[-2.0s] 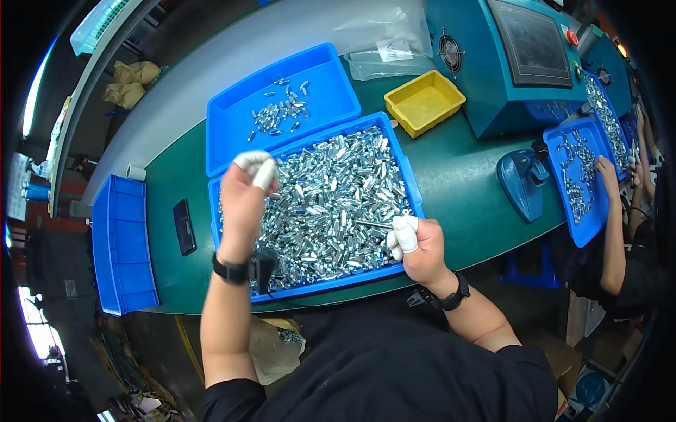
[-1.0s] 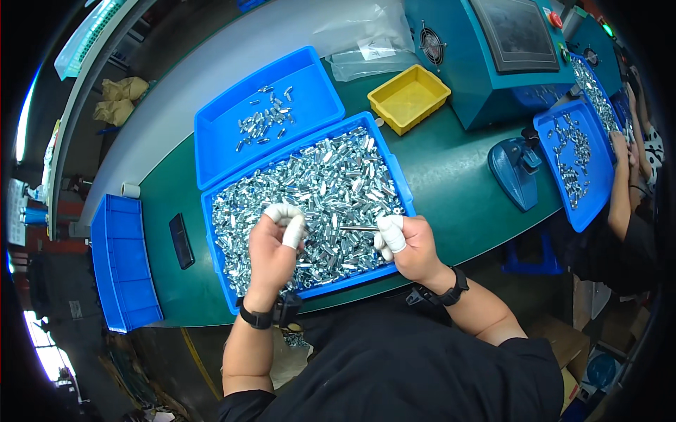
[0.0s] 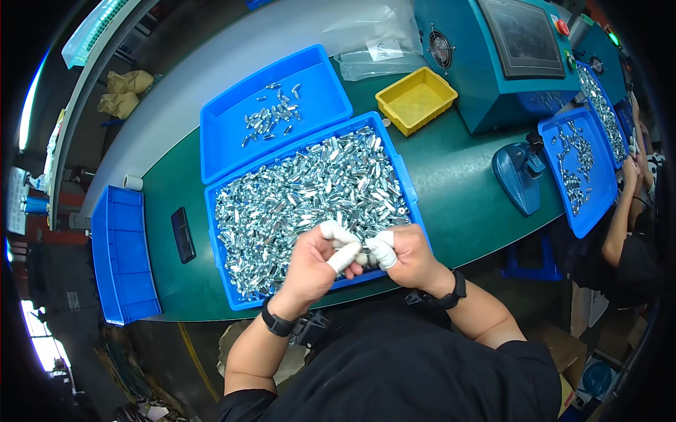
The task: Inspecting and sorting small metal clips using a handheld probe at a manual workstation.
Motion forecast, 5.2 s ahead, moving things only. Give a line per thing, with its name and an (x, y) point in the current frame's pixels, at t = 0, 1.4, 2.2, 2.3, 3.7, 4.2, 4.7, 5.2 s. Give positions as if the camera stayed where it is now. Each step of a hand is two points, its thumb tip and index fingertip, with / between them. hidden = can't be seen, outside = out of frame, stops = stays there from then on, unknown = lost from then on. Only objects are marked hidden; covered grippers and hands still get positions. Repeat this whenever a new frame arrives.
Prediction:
thin metal probe: (364, 249) (368, 227) (368, 246) (366, 246) (395, 220) (381, 220) (368, 223) (377, 238)
small silver metal clip: hidden (288, 204) (354, 246) (353, 246) hidden hidden hidden hidden
small silver metal clip: hidden hidden hidden hidden hidden hidden (338, 220) (359, 242)
left hand: (351, 242)/(351, 237) (280, 213)/(285, 200) (347, 246)/(351, 240) (349, 247)/(353, 242) (288, 141)/(286, 132) (299, 197)/(300, 188) (339, 230)/(342, 214) (368, 243)/(368, 233)
right hand: (372, 240)/(374, 250) (384, 219)/(383, 246) (374, 238)/(379, 250) (373, 239)/(379, 250) (412, 218)/(407, 243) (398, 218)/(395, 240) (382, 221)/(384, 239) (383, 232)/(385, 249)

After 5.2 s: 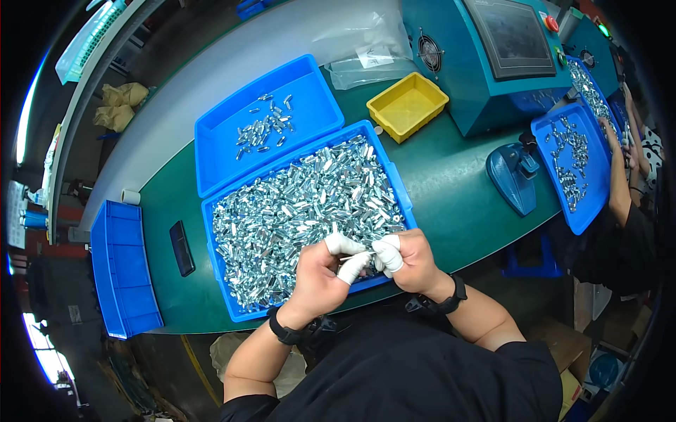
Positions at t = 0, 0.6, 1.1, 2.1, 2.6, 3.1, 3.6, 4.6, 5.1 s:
thin metal probe: (369, 252) (370, 240) (370, 240) (364, 251) (359, 248) (355, 254) (362, 240) (350, 252) (354, 263)
small silver metal clip: hidden hidden hidden hidden hidden hidden (268, 214) (333, 254) (339, 267)
left hand: (361, 257)/(360, 248) (267, 178)/(269, 174) (301, 207)/(306, 194) (358, 254)/(355, 257) (368, 249)/(357, 242) (238, 183)/(233, 177) (269, 212)/(270, 207) (330, 252)/(332, 245) (352, 269)/(346, 264)
right hand: (374, 247)/(377, 263) (388, 236)/(385, 257) (386, 234)/(384, 257) (369, 246)/(370, 256) (369, 239)/(374, 261) (370, 247)/(371, 271) (377, 232)/(376, 256) (361, 248)/(365, 261) (359, 261)/(363, 277)

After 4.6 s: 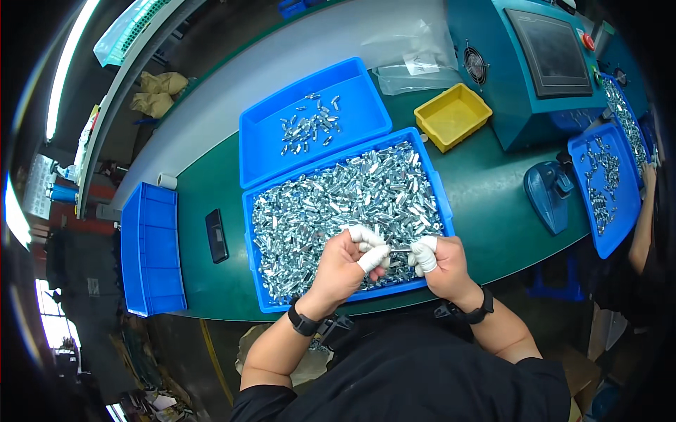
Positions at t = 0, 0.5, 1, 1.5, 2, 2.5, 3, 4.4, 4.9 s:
thin metal probe: (401, 250) (407, 260) (408, 251) (413, 244) (411, 239) (404, 232) (409, 236) (284, 201) (271, 167)
small silver metal clip: (387, 250) (392, 262) (401, 252) hidden hidden hidden hidden hidden hidden
small silver metal clip: hidden hidden hidden hidden hidden (334, 210) (384, 233) hidden hidden
left hand: (384, 248)/(385, 242) (404, 265)/(400, 260) (403, 257)/(396, 254) (328, 195)/(328, 194) (314, 210)/(318, 194) (336, 214)/(337, 202) (384, 243)/(386, 226) (243, 199)/(246, 195) (256, 178)/(259, 165)
right hand: (413, 247)/(413, 260) (413, 257)/(413, 273) (413, 244)/(413, 268) (430, 241)/(424, 262) (425, 241)/(417, 259) (421, 234)/(414, 250) (424, 235)/(422, 254) (293, 201)/(295, 224) (280, 160)/(281, 183)

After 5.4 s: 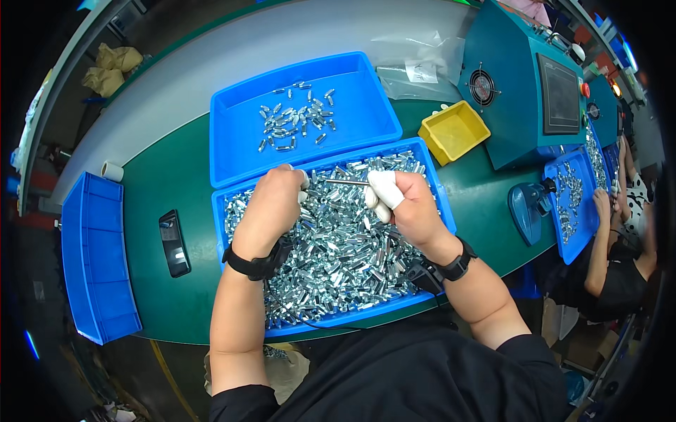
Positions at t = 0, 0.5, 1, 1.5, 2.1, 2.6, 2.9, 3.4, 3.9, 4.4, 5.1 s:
thin metal probe: (353, 183) (365, 179) (370, 179) (383, 192) (372, 182) (380, 173) (380, 176) (392, 172) (398, 179) (408, 189) (394, 170)
small silver metal clip: hidden (328, 176) (345, 178) (375, 192) (345, 182) hidden hidden hidden hidden hidden hidden
small silver metal clip: hidden hidden hidden hidden hidden hidden (328, 173) (356, 168) (375, 177) (396, 191) hidden
left hand: (298, 196)/(302, 185) (324, 186)/(326, 173) (338, 179)/(344, 167) (374, 191)/(374, 186) (337, 179)/(338, 174) (299, 199)/(302, 186) (325, 178)/(324, 168) (349, 171)/(349, 159) (373, 182)/(371, 171) (396, 196)/(392, 189) (305, 148)/(298, 139)
right hand: (373, 178)/(369, 204) (386, 175)/(381, 201) (389, 175)/(388, 198) (389, 189)/(392, 212) (388, 179)/(387, 206) (398, 171)/(394, 197) (400, 173)/(394, 198) (409, 171)/(405, 196) (413, 176)/(410, 199) (411, 181)/(412, 214) (411, 166)/(406, 194)

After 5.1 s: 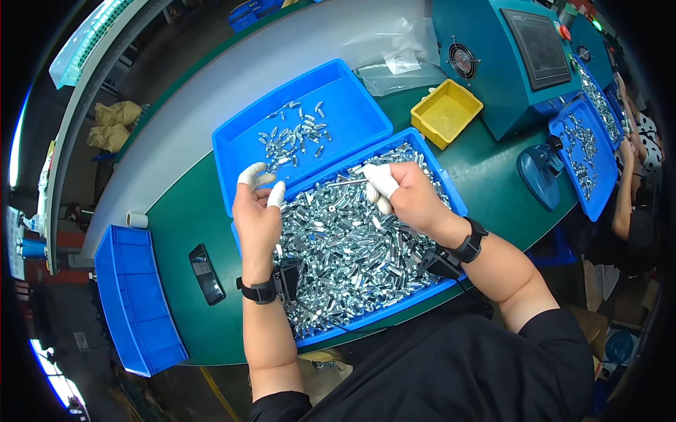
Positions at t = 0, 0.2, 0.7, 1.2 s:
thin metal probe: (353, 181) (346, 190) stops
left hand: (276, 180)/(269, 173) (291, 214)/(292, 203) (296, 217)/(294, 209) (311, 204)/(310, 196)
right hand: (367, 173)/(370, 200) (360, 184)/(365, 209) stops

